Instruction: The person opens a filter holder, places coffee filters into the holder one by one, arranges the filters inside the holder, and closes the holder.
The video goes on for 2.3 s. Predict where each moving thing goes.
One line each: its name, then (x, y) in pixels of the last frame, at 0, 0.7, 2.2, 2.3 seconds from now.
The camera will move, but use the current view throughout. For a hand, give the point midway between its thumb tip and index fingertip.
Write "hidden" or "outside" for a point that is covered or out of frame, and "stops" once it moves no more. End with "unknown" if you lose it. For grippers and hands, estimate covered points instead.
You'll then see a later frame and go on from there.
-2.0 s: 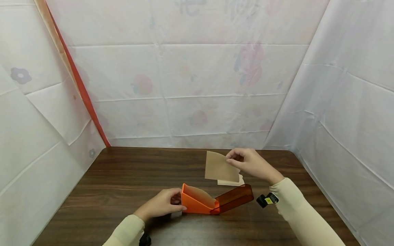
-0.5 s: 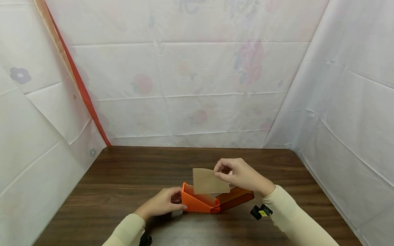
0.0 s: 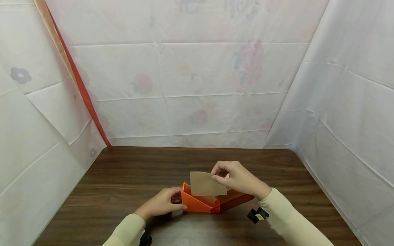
brown paper coffee filter: (206, 184) (202, 187) (199, 194) (199, 194)
right hand: (207, 179) (204, 182) (199, 192) (199, 193)

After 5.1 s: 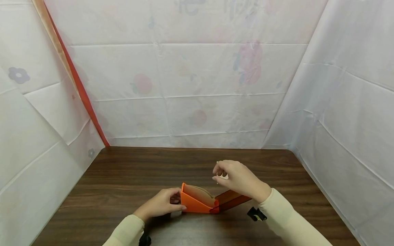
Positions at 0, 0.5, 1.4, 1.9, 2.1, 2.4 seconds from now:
right hand: (209, 178) (219, 169) (232, 164) (233, 169) (232, 172) (233, 175)

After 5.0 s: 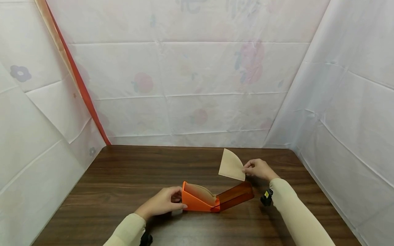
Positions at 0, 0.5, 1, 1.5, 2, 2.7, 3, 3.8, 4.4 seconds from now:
brown paper coffee filter: hidden (232, 165) (232, 163) (230, 160) (229, 159) (225, 157) (223, 159) (217, 167) (210, 178)

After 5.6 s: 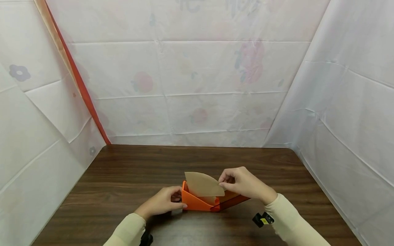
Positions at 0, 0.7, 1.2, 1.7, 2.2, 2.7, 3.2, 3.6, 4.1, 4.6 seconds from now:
brown paper coffee filter: (203, 186) (201, 189) (200, 191) stops
right hand: (214, 186) (213, 190) (212, 193) (211, 196) (211, 198) (209, 200) (209, 200) (209, 198) (210, 193) (213, 189)

